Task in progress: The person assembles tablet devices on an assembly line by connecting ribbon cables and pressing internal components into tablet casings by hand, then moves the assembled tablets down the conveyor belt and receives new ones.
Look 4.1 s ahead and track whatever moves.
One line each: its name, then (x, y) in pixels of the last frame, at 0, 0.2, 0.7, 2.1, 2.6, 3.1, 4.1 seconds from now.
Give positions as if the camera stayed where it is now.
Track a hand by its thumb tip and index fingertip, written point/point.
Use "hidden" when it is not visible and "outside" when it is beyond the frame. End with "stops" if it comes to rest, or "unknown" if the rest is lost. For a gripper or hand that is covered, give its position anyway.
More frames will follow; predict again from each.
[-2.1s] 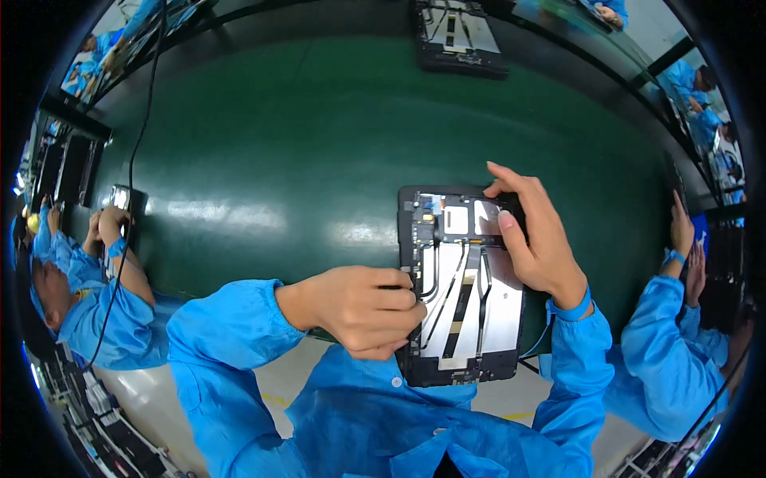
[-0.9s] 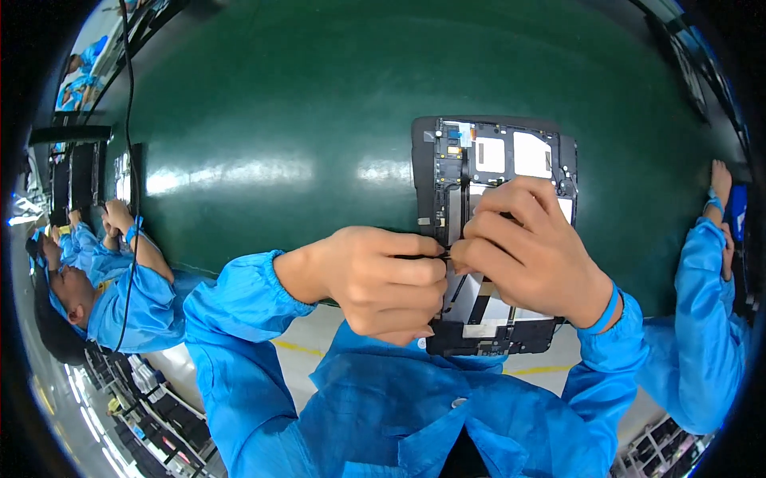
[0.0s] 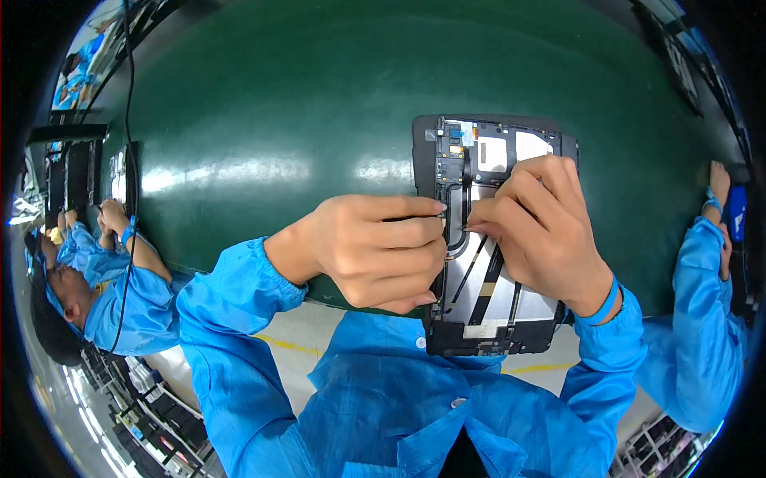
left hand: (433, 281)/(426, 253) (431, 285)/(422, 258) (429, 286)/(430, 258) (431, 264)/(433, 243) (428, 231)/(434, 213) (437, 217)/(437, 191) (446, 338)/(496, 322)
right hand: (483, 227)/(485, 213) (482, 228)/(485, 214) (490, 217)/(489, 205) (481, 188)/(487, 181) (471, 192)/(464, 176) (474, 176)/(476, 168) (603, 100)/(609, 85)

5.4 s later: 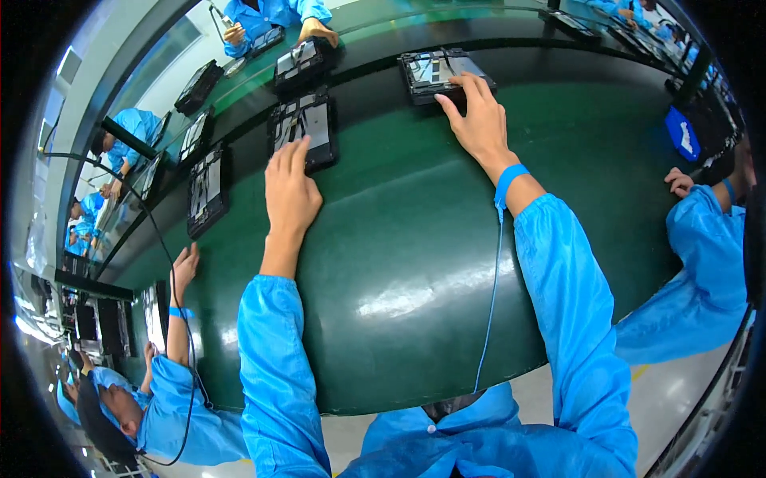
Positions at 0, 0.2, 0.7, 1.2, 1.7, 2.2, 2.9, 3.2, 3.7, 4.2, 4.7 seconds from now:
open tablet with ribbon cables: (303, 129) (200, 219) stops
open tablet with ribbon cables: (445, 74) (448, 73) (406, 236) (402, 372) (414, 359) (394, 352) (396, 351) stops
left hand: (301, 178)/(307, 137) (325, 189)/(338, 149) (327, 198)/(333, 179) (381, 269)/(391, 238) (383, 309)/(387, 241) (382, 320)/(392, 242) (381, 318)/(396, 245) (382, 320)/(399, 248) (378, 313)/(398, 249) (377, 317)/(393, 249) (378, 322)/(411, 257)
right hand: (439, 101)/(454, 78) (456, 103)/(455, 74) (456, 270)/(435, 261) (473, 365)/(461, 358) (426, 272)/(425, 263) (418, 265)/(420, 260) (425, 274)/(431, 267) (425, 273)/(429, 267) (427, 279)/(436, 271) (428, 288)/(431, 280) (432, 297)/(434, 291)

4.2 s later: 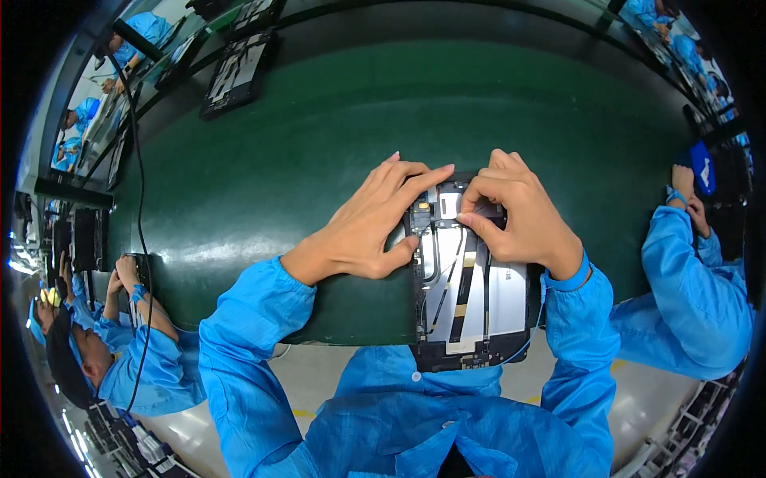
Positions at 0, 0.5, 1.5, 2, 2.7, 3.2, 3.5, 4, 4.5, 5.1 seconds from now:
left hand: (406, 242)/(446, 169) (405, 247)/(460, 183) (396, 250)/(416, 236) (410, 258)/(419, 236) (421, 253)/(429, 241) (445, 298)/(472, 278) (441, 296)/(456, 278) (462, 281)/(477, 265) (468, 274)/(489, 251) (469, 268)/(485, 245)
right hand: (470, 220)/(475, 212) (471, 230)/(475, 225) (473, 248)/(474, 246) (473, 239)/(473, 239) (509, 224)/(514, 220) (515, 228)/(514, 219) (519, 236)/(516, 225) (515, 230)/(515, 221) (506, 224)/(505, 213) (500, 225)/(502, 215)

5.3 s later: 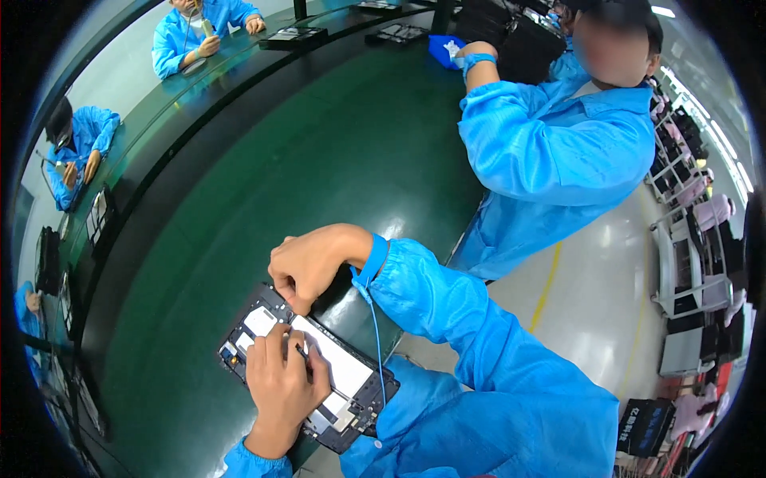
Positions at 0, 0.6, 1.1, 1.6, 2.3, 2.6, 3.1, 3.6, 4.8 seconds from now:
left hand: (308, 353)/(298, 335) (311, 357)/(301, 335) (312, 362)/(299, 338) (314, 361)/(303, 343) (352, 372)/(315, 346) (351, 373)/(316, 345) (360, 375)/(316, 347) (349, 371)/(317, 337) (324, 363)/(305, 328)
right hand: (306, 312)/(305, 302) (309, 308)/(308, 303) (309, 311)/(310, 305) (310, 311)/(311, 306) (319, 308)/(315, 299) (319, 308)/(314, 298) (309, 299)/(313, 290) (306, 297)/(306, 290) (282, 296)/(285, 290)

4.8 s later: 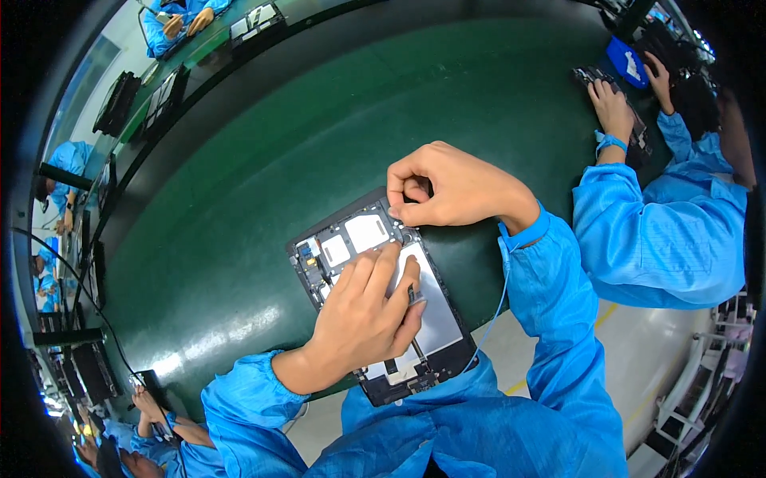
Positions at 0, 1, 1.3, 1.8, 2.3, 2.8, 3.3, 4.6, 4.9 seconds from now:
left hand: (411, 304)/(414, 260) (399, 310)/(406, 268) (397, 314)/(408, 272) (395, 302)/(394, 272) (398, 301)/(394, 272) (401, 300)/(395, 272) (397, 307)/(394, 277) (374, 299)/(368, 276) (364, 298)/(361, 264)
right hand: (403, 215)/(408, 209) (375, 235)/(374, 222) (376, 235)/(375, 223) (409, 234)/(367, 189) (410, 248)/(367, 196) (419, 250)/(372, 198) (417, 256)/(375, 205) (388, 259)/(354, 209) (382, 253)/(348, 204)

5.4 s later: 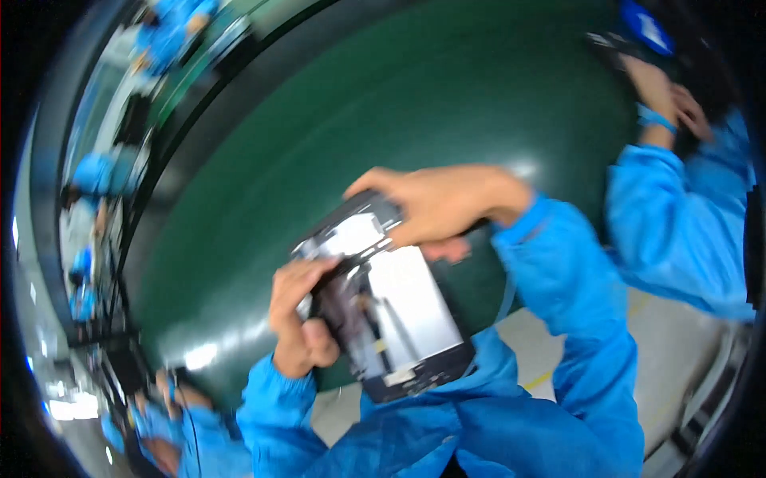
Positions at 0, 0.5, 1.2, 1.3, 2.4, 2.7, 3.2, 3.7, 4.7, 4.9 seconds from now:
open tablet with ribbon cables: (383, 296) (353, 307) (347, 308) (349, 307) (350, 312) (343, 315) (337, 312) stops
left hand: (320, 325)/(313, 273) (330, 383)/(332, 362) (326, 396)/(333, 364) (327, 398)/(335, 365) (346, 395)/(339, 358) (335, 394)/(328, 354) (328, 386)/(318, 346) (331, 383)/(318, 351) (318, 363)/(308, 326) (313, 354)/(305, 316)
right hand: (390, 248)/(356, 199) (344, 305)/(323, 296) (352, 349)/(335, 343) (356, 348)/(339, 344) (341, 328)/(315, 324) (333, 317)/(306, 314) (331, 299)/(303, 302) (329, 299)/(302, 303) (325, 302)/(300, 304) (320, 304)/(298, 305)

